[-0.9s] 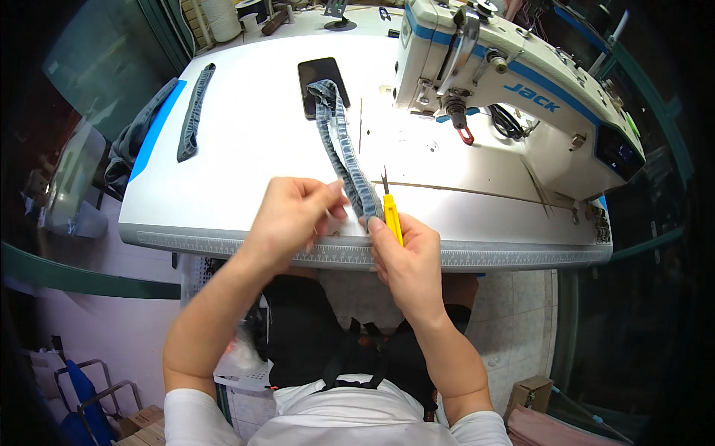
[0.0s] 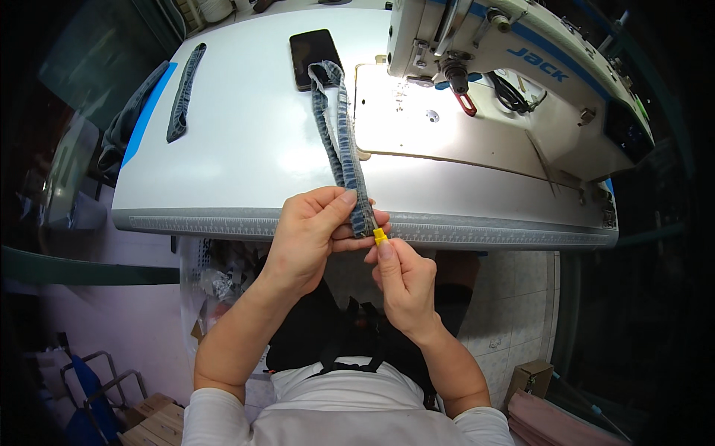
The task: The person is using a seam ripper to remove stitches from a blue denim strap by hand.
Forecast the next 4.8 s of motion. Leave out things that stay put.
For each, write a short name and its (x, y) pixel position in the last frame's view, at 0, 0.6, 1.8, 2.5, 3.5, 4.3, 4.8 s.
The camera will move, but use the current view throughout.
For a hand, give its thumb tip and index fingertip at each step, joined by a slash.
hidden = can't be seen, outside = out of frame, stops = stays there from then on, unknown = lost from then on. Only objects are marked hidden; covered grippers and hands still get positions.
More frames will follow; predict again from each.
blue denim strap loop: (346, 151) (347, 147) (352, 150) (355, 155) (357, 167) (357, 172) (355, 174)
yellow seam ripper: (380, 235) (372, 240) (374, 247) (381, 238) (381, 247) (383, 249) (376, 252)
left hand: (348, 190)/(368, 202) (358, 203)/(366, 214) (365, 215)/(374, 228) (373, 233)/(370, 247) (372, 231)/(374, 241) (372, 237)/(372, 245) (369, 220)/(368, 236)
right hand: (382, 245)/(373, 263) (369, 250)/(367, 260) (369, 257)/(371, 267) (382, 248)/(377, 269) (381, 255)/(374, 276) (381, 253)/(374, 268) (375, 262)/(374, 276)

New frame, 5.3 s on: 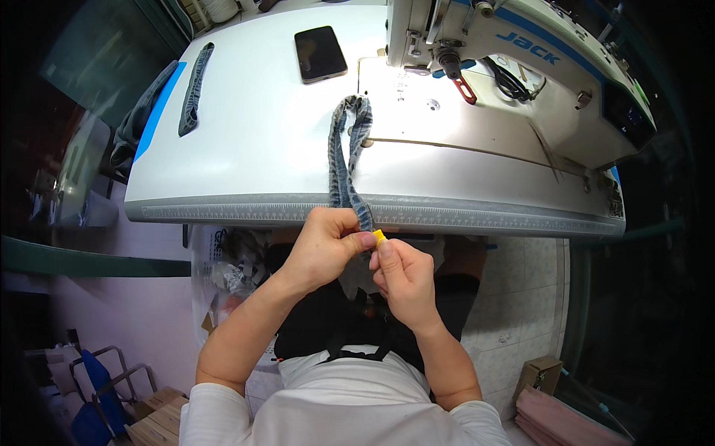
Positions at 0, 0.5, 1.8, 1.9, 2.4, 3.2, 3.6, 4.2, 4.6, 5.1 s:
blue denim strap loop: (338, 167) (360, 173) (332, 184) (329, 185) (310, 172) (310, 172) (308, 170) (309, 171) (305, 174) (307, 177)
yellow seam ripper: (380, 237) (378, 245) (361, 164) (351, 156) (338, 91) (364, 239) stops
left hand: (368, 238)/(368, 242) (371, 218)/(380, 229) (328, 213)/(341, 222) (324, 215)/(338, 223) (335, 195)/(356, 196) (334, 202)/(352, 201) (338, 208)/(344, 221) (342, 218)/(354, 228) (338, 208)/(349, 216) (350, 221)/(360, 225)
right hand: (382, 244)/(374, 266) (375, 254)/(375, 270) (371, 172)/(363, 202) (358, 159)/(350, 191) (343, 97)/(336, 122) (365, 245)/(363, 266) (356, 252)/(358, 263) (362, 244)/(356, 265) (355, 248)/(357, 259) (353, 243)/(357, 254)

